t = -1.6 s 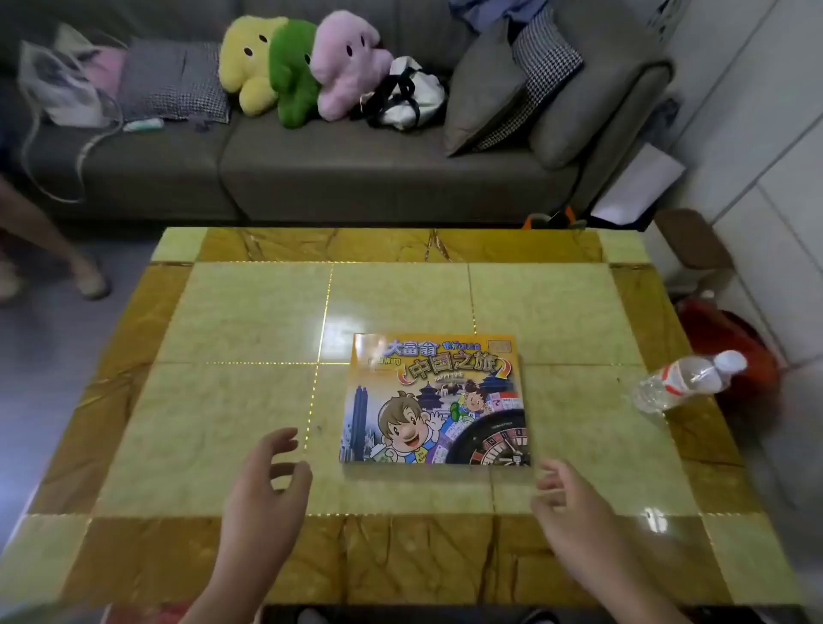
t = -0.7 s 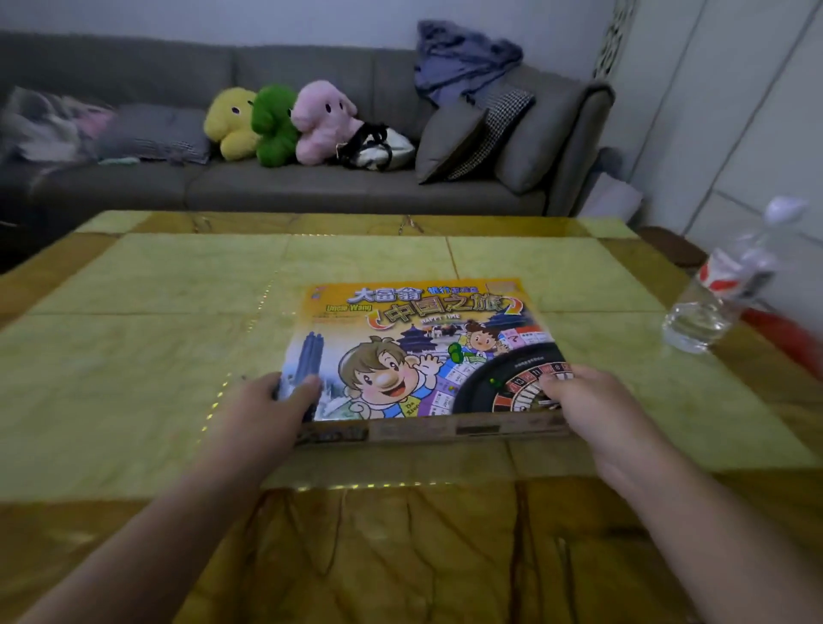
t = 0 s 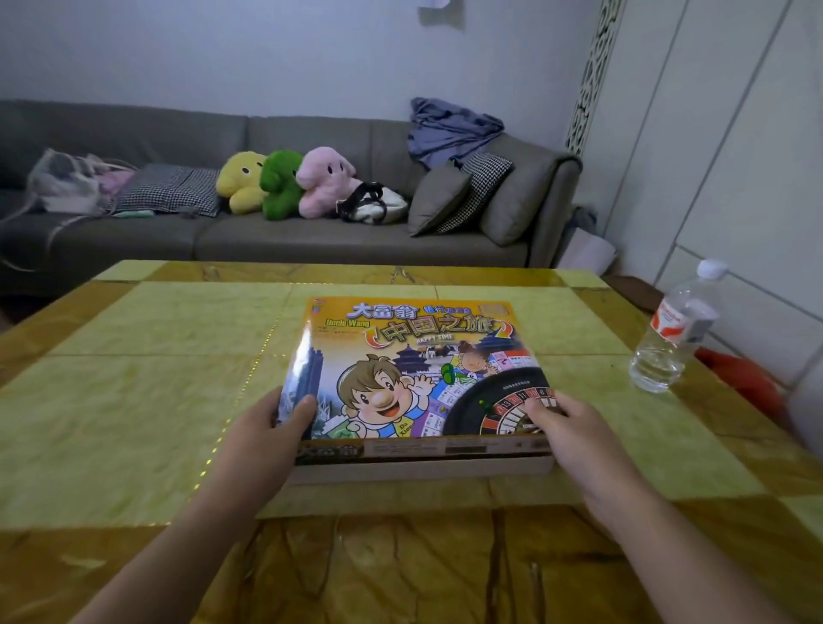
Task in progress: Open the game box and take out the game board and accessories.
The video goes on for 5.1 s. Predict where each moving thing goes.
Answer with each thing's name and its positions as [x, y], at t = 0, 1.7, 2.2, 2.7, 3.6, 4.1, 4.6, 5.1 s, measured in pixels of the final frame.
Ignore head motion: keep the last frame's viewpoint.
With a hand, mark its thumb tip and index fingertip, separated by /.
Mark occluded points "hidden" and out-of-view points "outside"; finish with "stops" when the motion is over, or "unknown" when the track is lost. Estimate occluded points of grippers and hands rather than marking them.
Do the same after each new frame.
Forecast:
game box lid: [418, 373] [191, 380] [136, 365] [72, 349] hidden hidden hidden hidden
white game box tray: [422, 468] [412, 409] [419, 410] [433, 395] [525, 374] [582, 390] [573, 437] [587, 388]
clear water bottle: [675, 331] [675, 331] [675, 331] [675, 331] [675, 331] [700, 308] stops
left hand: [309, 396]/[316, 406] [71, 431]/[55, 423] [239, 420]/[247, 384] [125, 428]/[137, 382] [452, 424]/[437, 398] [580, 478]/[586, 470] [571, 539]/[563, 540] [684, 459]/[686, 444]
right hand: [529, 397]/[519, 408] [418, 482]/[424, 458] [432, 473]/[438, 464] [454, 451]/[464, 435] [652, 365]/[715, 347] [667, 342]/[687, 337] [659, 398]/[647, 389] [698, 386]/[682, 361]

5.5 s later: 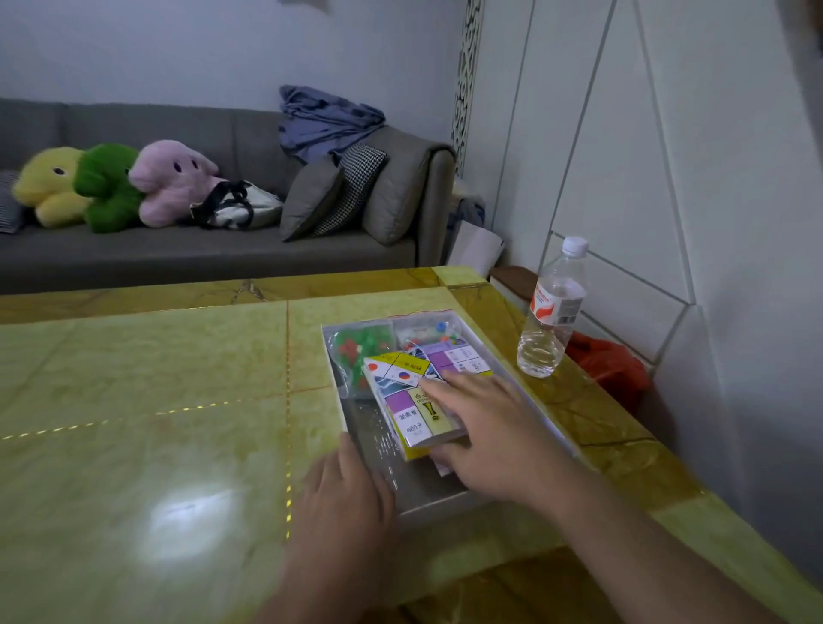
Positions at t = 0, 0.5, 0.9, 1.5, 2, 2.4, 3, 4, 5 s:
white game box tray: [431, 412] [433, 408] [400, 403] stops
folding paper game board: [424, 392] [457, 384] [337, 387] [277, 448] [291, 458] [316, 441] [323, 431] [300, 420] [282, 474]
left hand: [368, 475]/[348, 467] [380, 426]/[368, 410] [147, 320]/[207, 298] outside outside/[36, 480] outside/[62, 469] outside/[32, 498] outside outside
right hand: [426, 440]/[421, 363] [499, 314]/[485, 318] [357, 155]/[343, 167] outside outside outside/[41, 457] outside/[65, 460] [268, 396]/[244, 428] [282, 449]/[265, 442]

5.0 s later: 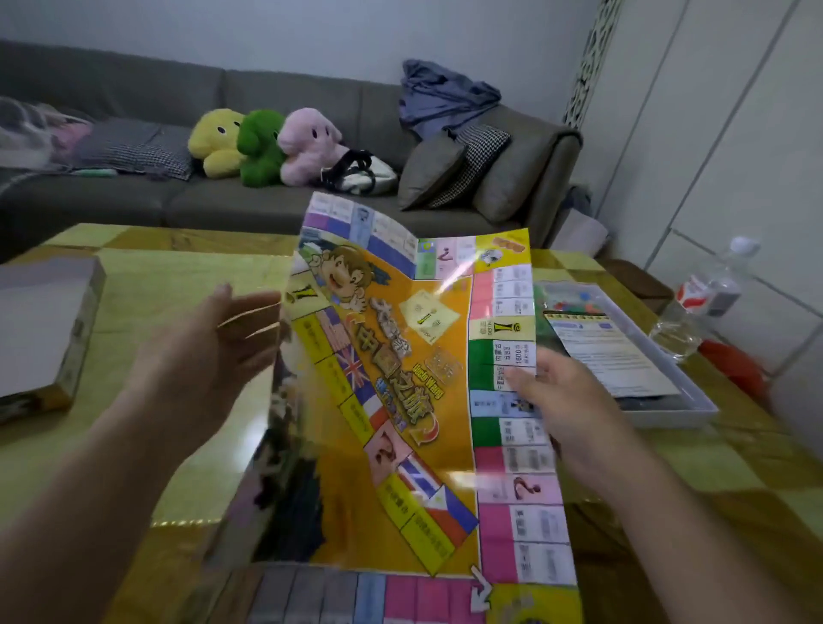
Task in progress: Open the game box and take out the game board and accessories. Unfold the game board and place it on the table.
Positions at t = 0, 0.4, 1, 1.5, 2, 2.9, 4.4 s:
folding paper game board: [399, 412] [389, 405] [424, 402] [381, 408] [372, 407] [322, 399] [329, 378]
bag of green and red houses: [517, 304] [517, 304] [517, 304] [517, 304] [517, 304] [517, 304] [394, 330]
right hand: [503, 370]/[490, 363] [522, 341]/[509, 332] [559, 342]/[543, 339] [549, 407]/[560, 416] [516, 360]/[519, 315] [433, 474]/[438, 399] [428, 330]/[429, 311]

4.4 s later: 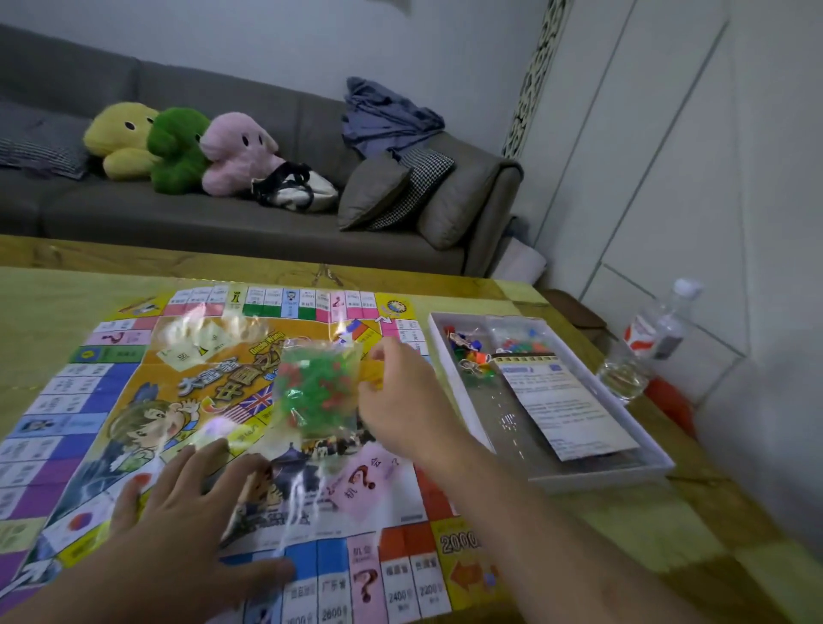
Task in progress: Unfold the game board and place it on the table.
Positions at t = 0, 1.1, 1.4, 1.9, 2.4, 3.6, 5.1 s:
illustrated instruction sheet: [563, 405] [337, 495] [284, 574] [348, 500] [360, 422] [241, 536] outside
left hand: [303, 557]/[271, 444] [306, 455]/[331, 472] [296, 446]/[319, 514] [233, 420]/[242, 472] [133, 408]/[163, 447] [30, 454]/[78, 426] outside
right hand: [363, 382]/[365, 356] [399, 459]/[431, 422] [269, 614]/[274, 520] [466, 465]/[473, 450] [501, 432]/[495, 427] [495, 433]/[425, 443] outside

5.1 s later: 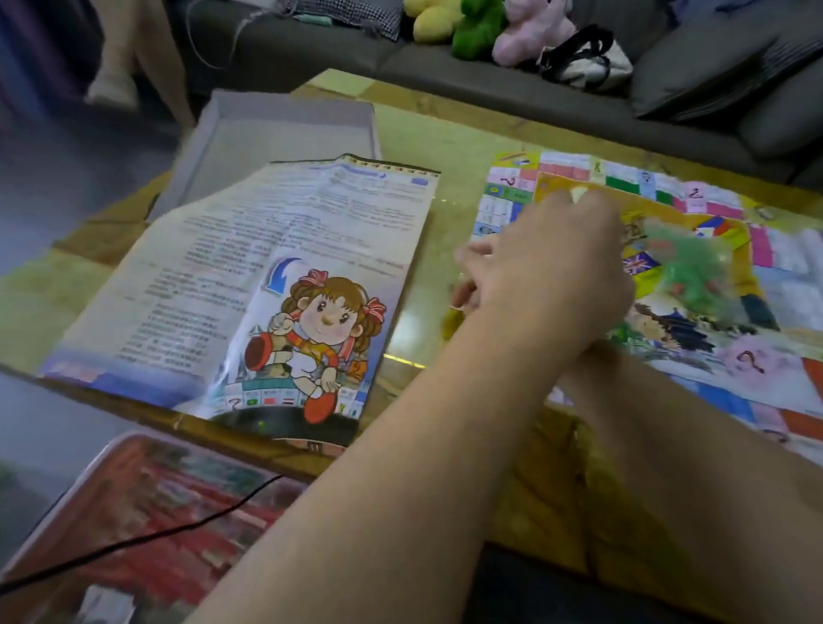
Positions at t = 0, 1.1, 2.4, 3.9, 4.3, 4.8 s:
left hand: [586, 251]/[592, 227] outside outside outside outside outside
right hand: [476, 244]/[466, 258] outside outside outside outside outside

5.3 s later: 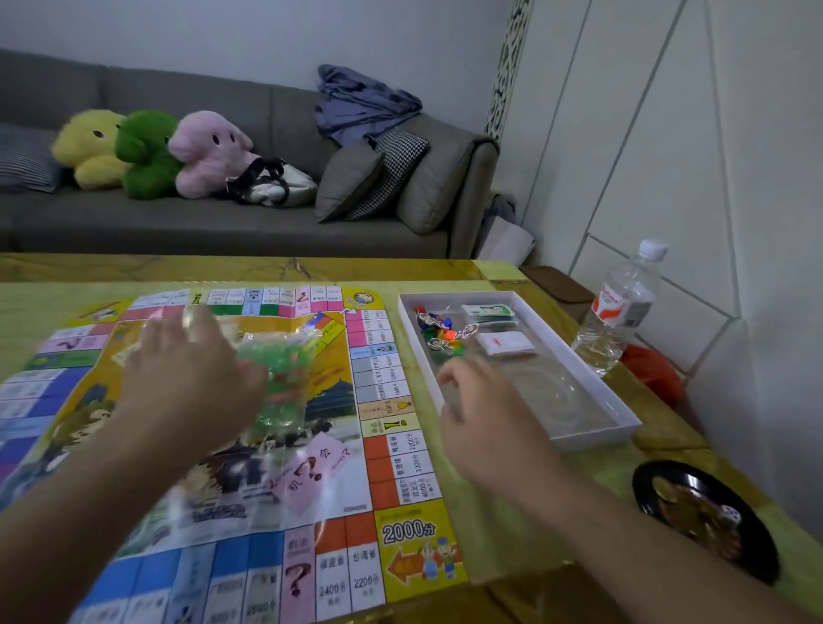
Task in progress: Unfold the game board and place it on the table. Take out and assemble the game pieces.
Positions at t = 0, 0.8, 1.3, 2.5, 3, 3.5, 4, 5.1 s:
bag of multicolored tokens: [167, 354] [178, 394] stops
bunch of character game pieces: [441, 332] [426, 320] [429, 328] [549, 431] [565, 491] [584, 495] stops
left hand: [267, 366]/[200, 321] [488, 425]/[466, 381] [490, 425]/[464, 383] [481, 428]/[464, 387] [504, 462]/[503, 415] [447, 392]/[443, 359] [439, 383]/[433, 349] [450, 418]/[447, 406]
right hand: [443, 401]/[434, 378] [411, 318]/[420, 312] [407, 324]/[433, 342] [534, 371]/[545, 421] [538, 483]/[532, 470] [486, 351]/[462, 322] [431, 343]/[435, 359] [476, 481]/[482, 483]

